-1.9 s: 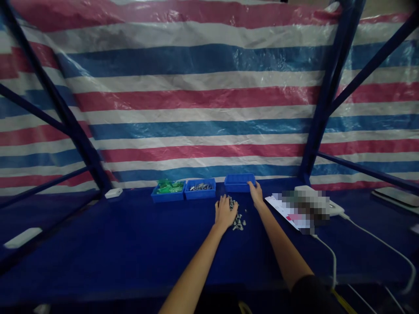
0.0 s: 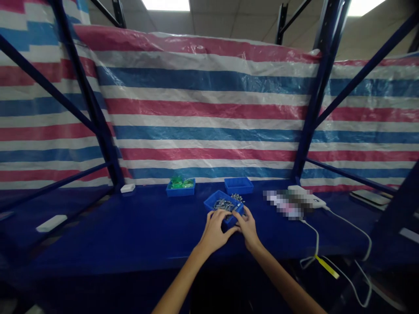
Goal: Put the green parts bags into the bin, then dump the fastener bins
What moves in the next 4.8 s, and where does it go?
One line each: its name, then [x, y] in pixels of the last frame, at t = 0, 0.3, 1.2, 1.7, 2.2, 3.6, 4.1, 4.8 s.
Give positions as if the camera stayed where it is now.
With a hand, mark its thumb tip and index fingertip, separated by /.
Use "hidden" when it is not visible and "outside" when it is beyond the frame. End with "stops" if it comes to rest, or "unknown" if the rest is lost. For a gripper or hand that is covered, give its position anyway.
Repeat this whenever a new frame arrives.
small blue plastic bin: [223, 207] [231, 200] [214, 198] [220, 184] [210, 180] [212, 186] stops
small blue plastic bin: [181, 188] [181, 188] [181, 188] [181, 188] [181, 188] [181, 201] [193, 201] [183, 204]
bunch of green parts bags: [181, 182] [181, 182] [181, 182] [181, 182] [181, 182] [181, 194] [188, 195] [184, 223]
left hand: [236, 227]/[233, 215] [223, 200]/[221, 192] unknown
right hand: [233, 212]/[239, 205] [233, 210]/[240, 198] [226, 217]/[214, 207] [230, 196]/[224, 184] [219, 174]/[218, 169] [236, 188]/[231, 189] [205, 196]/[202, 202] [188, 225]/[184, 207]

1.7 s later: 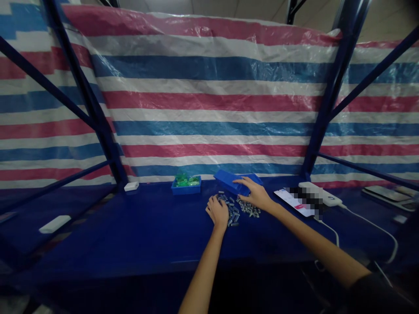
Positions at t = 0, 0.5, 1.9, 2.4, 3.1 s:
small blue plastic bin: [229, 181] [216, 177] [219, 182] stops
small blue plastic bin: [187, 187] [187, 187] [187, 199] [202, 201] [191, 204]
bunch of green parts bags: [187, 180] [187, 180] [187, 192] [195, 194] [191, 222]
left hand: [221, 200]/[219, 196] [226, 202]/[224, 197] [202, 204]/[203, 204] [197, 205]/[196, 208] [185, 209]/[186, 203]
right hand: [240, 194]/[234, 181] [226, 171]/[225, 165] [244, 185]/[239, 185] [215, 195]/[210, 201] [197, 225]/[192, 207]

